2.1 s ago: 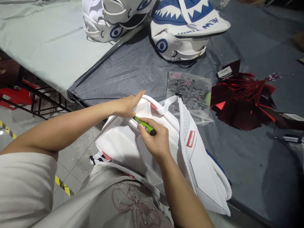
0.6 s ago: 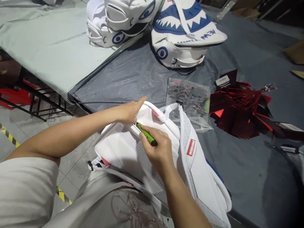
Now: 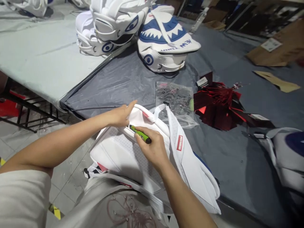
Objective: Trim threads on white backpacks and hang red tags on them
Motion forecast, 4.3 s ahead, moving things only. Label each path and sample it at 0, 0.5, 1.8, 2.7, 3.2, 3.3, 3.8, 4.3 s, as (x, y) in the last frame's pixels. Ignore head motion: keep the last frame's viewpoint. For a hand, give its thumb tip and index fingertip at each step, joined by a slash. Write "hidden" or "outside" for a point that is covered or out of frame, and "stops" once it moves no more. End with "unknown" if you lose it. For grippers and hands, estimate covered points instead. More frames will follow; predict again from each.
white backpack with blue shark face: (152, 157) (142, 157) (147, 152) (147, 154) (146, 154) (146, 154) (144, 155) (143, 171)
green pen-shaped thread trimmer: (141, 134) (169, 140) hidden hidden (196, 131) (200, 130) (203, 119) (172, 148)
left hand: (127, 122)/(134, 101) (127, 121)/(131, 100) (129, 120)/(132, 101) (127, 120)/(132, 101) (127, 120)/(133, 101) (127, 120)/(133, 101) (128, 121)/(133, 100) (140, 135)/(145, 126)
right hand: (134, 133)/(131, 128) (162, 133)/(155, 129) (178, 120)/(175, 116) (186, 119)/(181, 117) (178, 123)/(180, 123) (180, 123)/(179, 122) (195, 117)/(191, 115) (165, 136)/(156, 133)

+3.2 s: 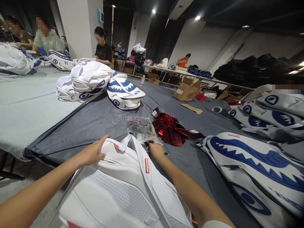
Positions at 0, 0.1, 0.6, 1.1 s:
white backpack with blue shark face: (124, 187) (125, 186) (122, 189) (116, 201)
green pen-shaped thread trimmer: (163, 152) (165, 151) (160, 141) (136, 169)
left hand: (103, 154)/(108, 135) (103, 154)/(108, 135) (105, 154)/(108, 134) (111, 164)/(114, 155)
right hand: (149, 148)/(150, 147) (150, 147)/(150, 147) (154, 141)/(153, 140) (130, 161)/(123, 160)

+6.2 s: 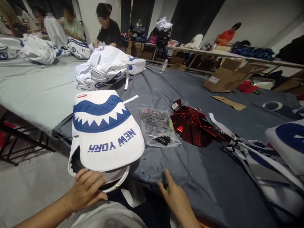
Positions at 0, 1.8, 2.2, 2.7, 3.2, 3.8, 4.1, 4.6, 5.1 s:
white backpack with blue shark face: (105, 136) (105, 163) (109, 164) (110, 175) (125, 175) (123, 178) (118, 159) (117, 158) (114, 156)
green pen-shaped thread trimmer: (166, 189) (162, 162) (156, 162) (152, 176) (163, 186) (165, 184) (172, 193) (175, 172) (165, 164)
left hand: (101, 187)/(104, 179) (119, 191)/(121, 175) (117, 196)/(124, 183) (137, 153)/(133, 150) (146, 162)/(141, 151) (141, 160)/(138, 152) (143, 162)/(140, 156) (142, 160)/(139, 160) (143, 161)/(141, 161)
right hand: (160, 180)/(165, 172) (142, 146)/(145, 134) (133, 148)/(139, 139) (150, 178)/(151, 175) (162, 184)/(161, 182) (161, 180)/(160, 178) (198, 212)/(168, 169) (162, 162)/(164, 165) (153, 156)/(154, 158)

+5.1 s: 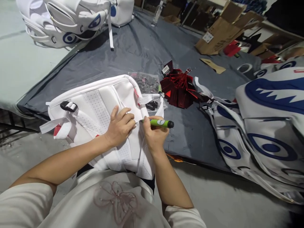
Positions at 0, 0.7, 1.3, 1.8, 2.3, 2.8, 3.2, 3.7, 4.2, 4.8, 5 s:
white backpack with blue shark face: (105, 124) (103, 123) (109, 117) (109, 114) (113, 113) (115, 111) (114, 115) (111, 115) (110, 117) (113, 116) (113, 117)
green pen-shaped thread trimmer: (157, 123) (165, 126) (167, 128) (162, 121) (156, 117) (157, 116) (169, 124) (169, 127) (168, 129) (166, 123) (166, 123)
left hand: (135, 124)/(133, 124) (140, 130)/(141, 133) (143, 130)/(143, 133) (144, 131)/(144, 133) (144, 130)/(144, 132) (145, 131)/(144, 132) (146, 130)/(144, 131) (145, 130)/(144, 133) (143, 130)/(144, 133) (144, 129)/(144, 131) (145, 129)/(144, 131)
right hand: (146, 117)/(147, 120) (152, 121)/(154, 127) (154, 123)/(155, 128) (151, 120)/(153, 127) (145, 120)/(150, 122) (145, 120)/(151, 123) (156, 122)/(156, 125) (156, 124)/(156, 126) (154, 125)/(155, 127) (154, 120)/(154, 124) (154, 121)/(155, 125)

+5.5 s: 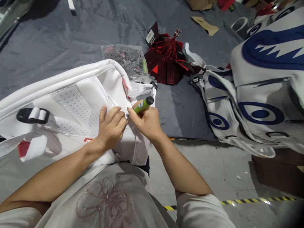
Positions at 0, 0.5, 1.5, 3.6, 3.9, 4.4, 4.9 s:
white backpack with blue shark face: (78, 114) (79, 113) (106, 115) (103, 173) (100, 165) (90, 146) (99, 136)
green pen-shaped thread trimmer: (141, 106) (173, 116) (198, 143) (151, 178) (126, 150) (113, 140) (126, 111)
left hand: (125, 120)/(125, 123) (127, 120)/(126, 122) (154, 143)/(156, 143) (108, 161)/(92, 155) (82, 119)/(90, 101) (96, 110)/(113, 84) (99, 101)/(106, 76)
right hand: (128, 109)/(134, 115) (159, 112)/(157, 111) (183, 137)/(176, 140) (135, 154)/(130, 169) (110, 140)/(101, 136) (103, 136)/(99, 125) (108, 113)/(117, 91)

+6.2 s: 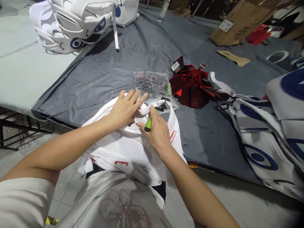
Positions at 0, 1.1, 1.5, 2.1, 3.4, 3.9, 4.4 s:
white backpack with blue shark face: (133, 146) (128, 145) (128, 145) (125, 145) (125, 144) (123, 133) (124, 138)
green pen-shaped thread trimmer: (150, 121) (144, 130) (144, 131) (142, 131) (142, 134) (139, 133) (136, 132)
left hand: (135, 116)/(147, 94) (134, 113)/(144, 97) (134, 114)/(144, 96) (134, 112)/(144, 97) (133, 112)/(141, 95) (132, 106)/(140, 92) (116, 122)/(128, 89)
right hand: (141, 122)/(150, 106) (146, 132)/(137, 132) (146, 132)/(137, 131) (143, 133)/(136, 129) (141, 133)/(134, 129) unknown

